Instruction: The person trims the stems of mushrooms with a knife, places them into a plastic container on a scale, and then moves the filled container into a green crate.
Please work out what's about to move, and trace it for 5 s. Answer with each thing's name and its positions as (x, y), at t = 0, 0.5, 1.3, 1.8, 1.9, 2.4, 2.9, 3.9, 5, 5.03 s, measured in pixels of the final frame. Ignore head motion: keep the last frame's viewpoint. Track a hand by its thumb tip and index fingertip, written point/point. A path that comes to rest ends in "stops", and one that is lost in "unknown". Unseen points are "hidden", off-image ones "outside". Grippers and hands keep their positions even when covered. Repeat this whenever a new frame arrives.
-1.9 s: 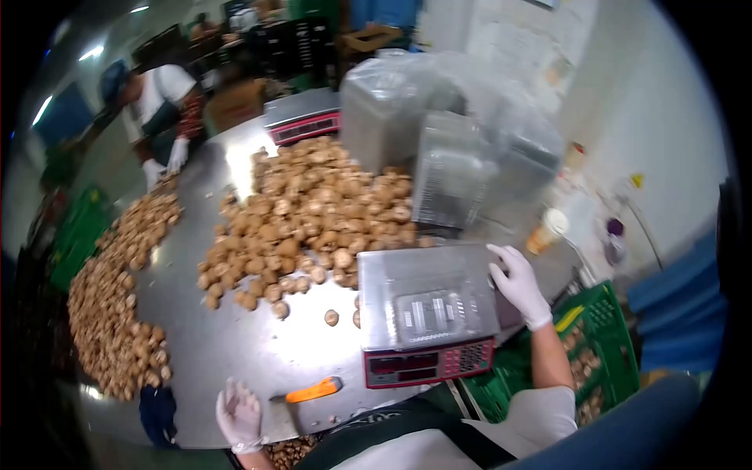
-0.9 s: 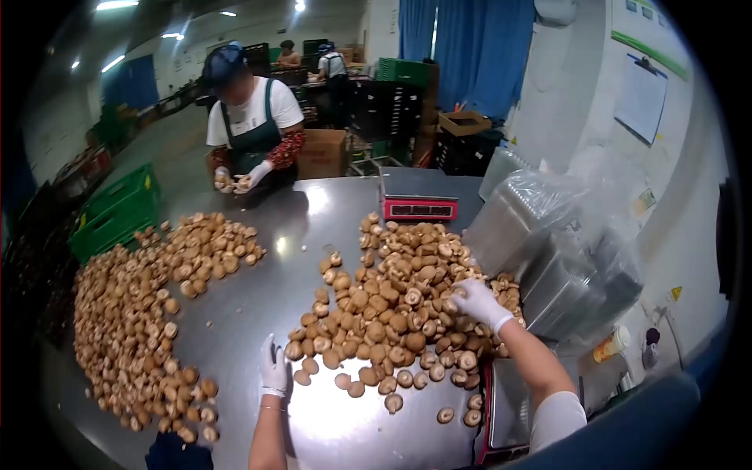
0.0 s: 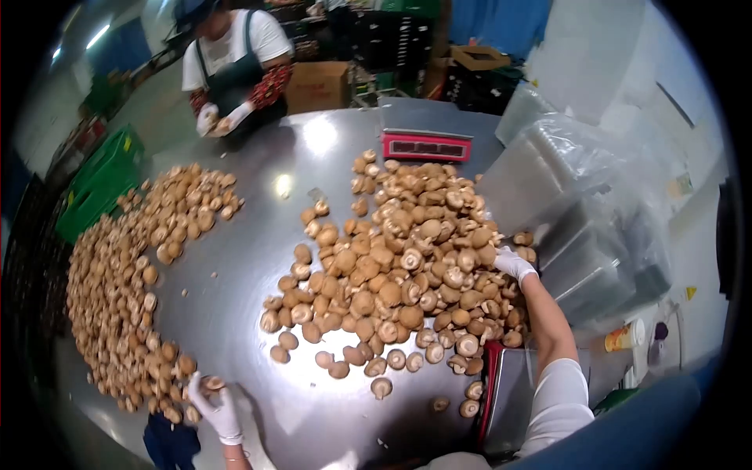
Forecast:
heap of brown mushrooms: (399, 264) (402, 279) (389, 288) (400, 284) (396, 282) (408, 299) (398, 317) stops
left hand: (220, 392)/(197, 375) outside (258, 324)/(245, 307) (274, 286)/(274, 270) (286, 270)/(294, 256) (359, 282)/(369, 262) (348, 352)/(360, 328) (281, 440)/(264, 424) outside outside
right hand: (482, 258)/(485, 248) (466, 271)/(457, 274) (404, 357)/(408, 321) (502, 236)/(500, 243) (492, 227)/(489, 230) (451, 260)/(452, 247) (408, 337)/(401, 307) (411, 428)/(407, 422) outside outside

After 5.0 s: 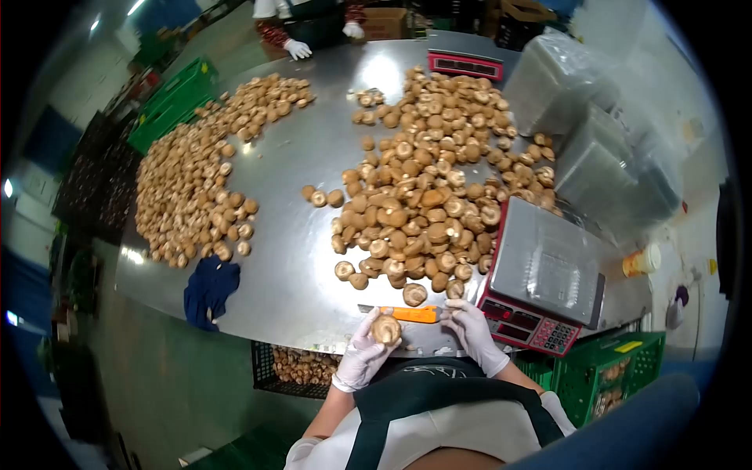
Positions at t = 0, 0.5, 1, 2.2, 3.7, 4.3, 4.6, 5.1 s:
orange utility knife: (409, 314) (409, 314) (409, 314) (409, 314) (409, 314) (409, 314) (395, 301) (408, 343)
large brown mushroom: (385, 330) (340, 355) (327, 364) hidden hidden hidden hidden hidden
handful of brown mushrooms: hidden hidden hidden (429, 276) (568, 283) (557, 283) stops
small brown mushroom: hidden hidden hidden hidden hidden (465, 322) (373, 340) (350, 358)
left hand: (385, 346)/(380, 310) (331, 346)/(339, 334) (373, 356)/(374, 347) (438, 301)/(444, 273) (576, 265)/(577, 251) (457, 328)/(461, 315) (369, 345)/(365, 327) (357, 366)/(344, 353)
right hand: (447, 316)/(441, 309) (408, 300)/(406, 289) (354, 358)/(343, 339) (440, 304)/(447, 284) (590, 293)/(598, 272) (471, 329)/(472, 301) (404, 330)/(402, 313) (403, 353)/(387, 339)

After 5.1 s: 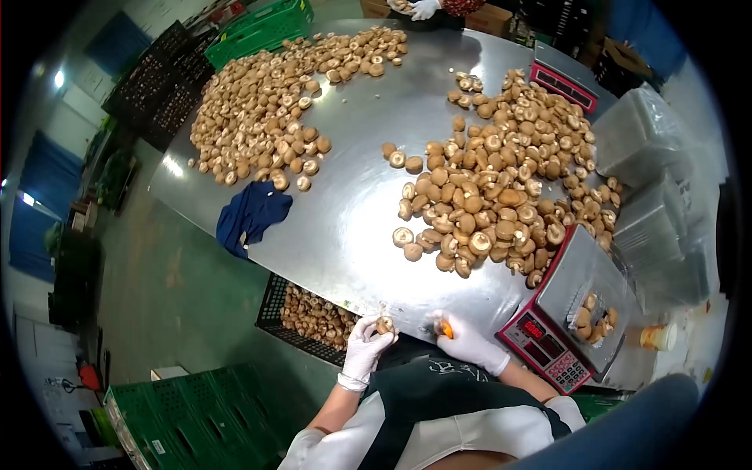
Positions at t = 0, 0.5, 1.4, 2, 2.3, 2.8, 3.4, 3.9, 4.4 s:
orange utility knife: (445, 329) (426, 335) (431, 337) (446, 334) (437, 321) (460, 314) (460, 314) (460, 314) (446, 311)
small brown mushroom: (384, 325) (393, 332) (395, 337) (382, 334) (369, 319) (396, 267) hidden hidden hidden
few brown mushrooms: hidden hidden hidden hidden hidden hidden (437, 266) (442, 297) (417, 305)
left hand: (390, 336)/(380, 319) (406, 346)/(388, 326) (408, 343)/(385, 332) (390, 333)/(377, 332) (378, 326)/(362, 309) (410, 268)/(408, 251) (447, 272)/(443, 257) (453, 298)/(454, 288) (407, 289)/(424, 285)
right hand: (437, 337)/(427, 318) (421, 339)/(412, 315) (427, 342)/(418, 317) (444, 340)/(443, 322) (435, 328)/(431, 311) (454, 276)/(451, 256) (470, 278)/(485, 253) (479, 285)/(508, 265) (443, 322)/(451, 297)

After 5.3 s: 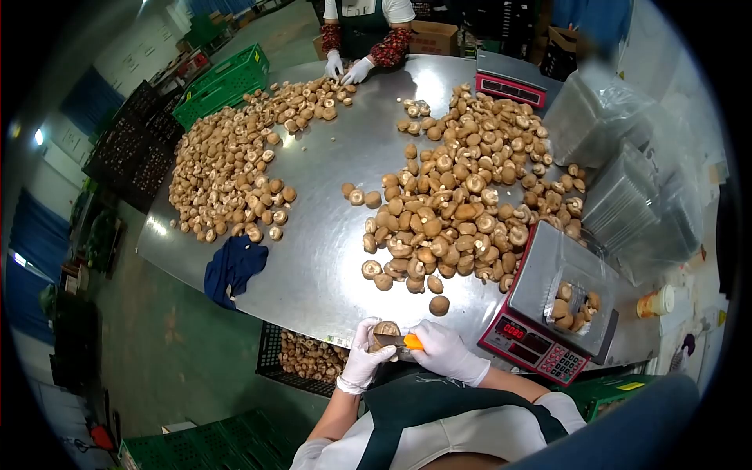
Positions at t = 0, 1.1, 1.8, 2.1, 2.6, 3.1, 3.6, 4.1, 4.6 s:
few brown mushrooms: (383, 336) (352, 360) (338, 319) (369, 318) (436, 296) (585, 295) hidden hidden hidden
handful of brown mushrooms: hidden hidden (434, 285) (440, 285) (510, 322) (592, 306) hidden hidden hidden
pair of brown mushrooms: hidden hidden hidden hidden hidden hidden hidden (377, 287) (358, 299)
left hand: (395, 348)/(381, 323) (323, 351)/(357, 346) (341, 320)/(328, 300) (367, 307)/(364, 292) (429, 278)/(443, 270) (582, 304)/(595, 280) (424, 278)/(416, 251) (386, 292)/(376, 282) (371, 299)/(364, 294)
right hand: (414, 348)/(415, 335) (404, 349)/(402, 335) (431, 303)/(430, 285) (439, 290)/(442, 279) (522, 300)/(503, 288) (597, 310)/(606, 293) (571, 311)/(573, 299) (424, 300)/(429, 276) (425, 299)/(431, 279)

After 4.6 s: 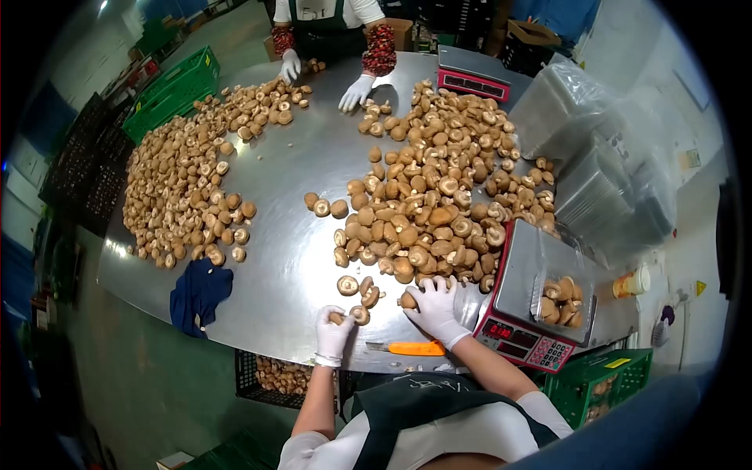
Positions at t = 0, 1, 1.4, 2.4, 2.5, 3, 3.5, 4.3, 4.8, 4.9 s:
orange utility knife: (414, 348) (399, 340) (440, 332) (426, 359) (423, 359) (426, 356) (423, 323) (431, 326) stops
pair of brown mushrooms: (337, 318) (375, 337) (371, 341) (400, 367) (398, 368) (385, 357) (379, 349) (566, 304) stops
left hand: (351, 317)/(343, 313) (380, 334)/(383, 315) (376, 338)/(378, 320) (405, 368)/(408, 354) (401, 368)/(406, 355) (403, 366)/(385, 349) (379, 346)/(382, 323) (572, 311)/(589, 296) (536, 298)/(543, 274) (507, 294)/(513, 270)
right hand: (408, 310)/(411, 290) (411, 352)/(410, 336) (442, 343)/(435, 328) (429, 359)/(416, 343) (426, 357)/(415, 340) (423, 361)/(418, 337) (424, 340)/(426, 314) (596, 335)/(600, 329) (583, 342)/(587, 339) (583, 339)/(587, 337)

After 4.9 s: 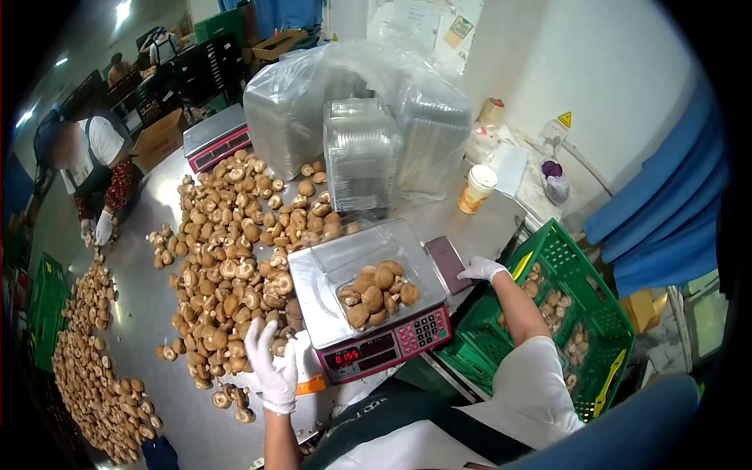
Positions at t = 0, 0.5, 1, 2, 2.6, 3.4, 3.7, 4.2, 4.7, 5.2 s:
round brown mushroom: (244, 415) (244, 415) (244, 415) (244, 415) (235, 422) (255, 423) (259, 429) stops
left hand: (289, 346)/(273, 327) (228, 427)/(208, 421) (260, 436)/(223, 423) (267, 436)/(226, 424) (246, 417)/(228, 409) (241, 407)/(243, 412) (242, 415)/(251, 418) stops
right hand: (461, 280)/(469, 272) (470, 284)/(471, 277) (471, 286)/(469, 276) (470, 233)/(466, 227) (309, 422)/(301, 418) (469, 263)/(472, 255) (461, 272)/(462, 263) (453, 267)/(461, 262) (457, 268)/(462, 265) (461, 273)/(461, 265)

